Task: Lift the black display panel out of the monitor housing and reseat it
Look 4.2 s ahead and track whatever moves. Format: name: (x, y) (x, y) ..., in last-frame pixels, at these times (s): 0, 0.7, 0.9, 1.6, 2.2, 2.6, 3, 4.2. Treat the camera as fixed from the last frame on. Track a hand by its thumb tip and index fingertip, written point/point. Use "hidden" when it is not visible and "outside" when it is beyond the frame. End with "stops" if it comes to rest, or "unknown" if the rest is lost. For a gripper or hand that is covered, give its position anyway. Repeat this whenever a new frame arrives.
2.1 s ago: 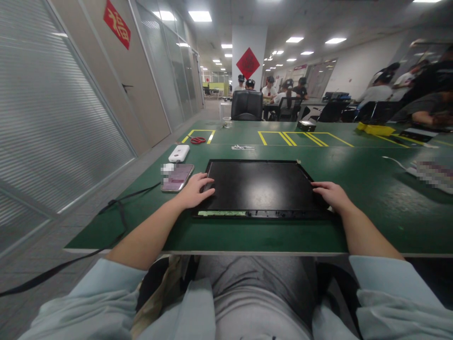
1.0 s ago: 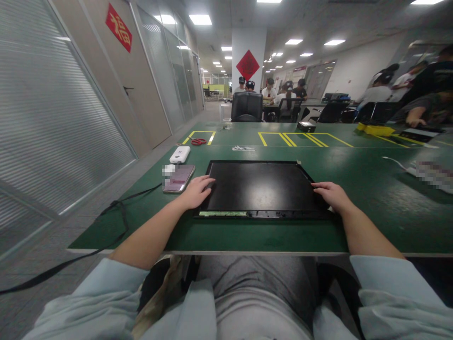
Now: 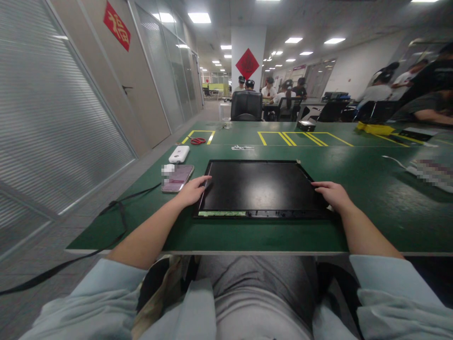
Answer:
left hand: (204, 188)/(212, 178) (205, 183)/(203, 170) (207, 181)/(203, 170) (209, 179)/(204, 170) (207, 175)/(213, 177) (216, 182)/(213, 177) (215, 181)/(215, 172) (212, 178)/(214, 177)
right hand: (315, 190)/(310, 186) (316, 190)/(310, 186) (315, 190)/(310, 186) (316, 190)/(310, 186) (315, 190)/(310, 186) (315, 190)/(311, 186) (315, 184)/(311, 182) (322, 178)/(320, 177)

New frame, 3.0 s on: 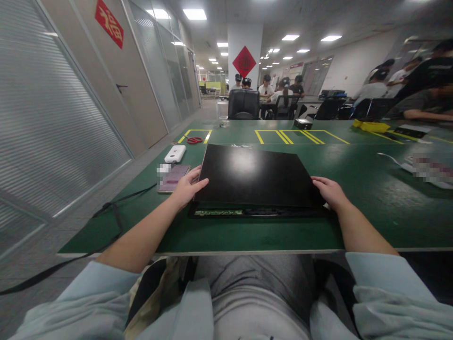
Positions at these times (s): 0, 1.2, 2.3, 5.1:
black display panel: (256, 177) (257, 176) (274, 177) (336, 165)
left hand: (211, 181)/(212, 171) (208, 178)/(210, 177) (213, 182)/(214, 182) (215, 189)/(216, 182)
right hand: (312, 182)/(308, 180) (318, 176)/(316, 175) (329, 177)/(327, 176) (338, 169)/(342, 173)

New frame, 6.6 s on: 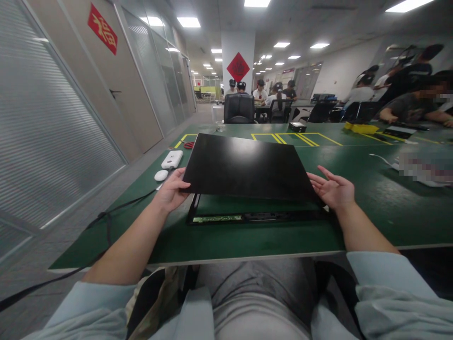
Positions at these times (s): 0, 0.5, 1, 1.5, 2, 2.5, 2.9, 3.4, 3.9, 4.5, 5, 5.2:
black display panel: (248, 168) (252, 173) (252, 178) (250, 181) (250, 184) stops
left hand: (191, 186)/(189, 170) (201, 194)/(200, 170) (205, 197)/(207, 174) (203, 187)/(201, 178) (199, 192)/(196, 181) (202, 193)/(199, 181) (204, 194)/(203, 183) stops

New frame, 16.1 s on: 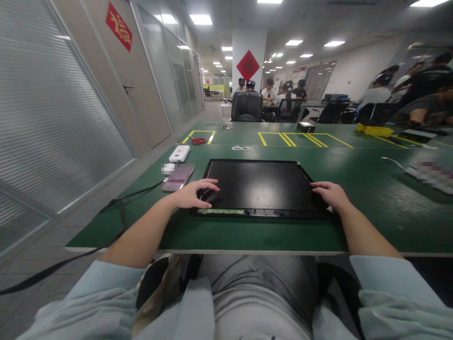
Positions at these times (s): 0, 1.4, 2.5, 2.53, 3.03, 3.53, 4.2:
left hand: (212, 206)/(218, 192) (204, 181)/(203, 169) (211, 176)/(212, 173) (211, 176)/(212, 173) (215, 181)/(212, 178) (214, 180)/(214, 174) (214, 182)/(214, 180)

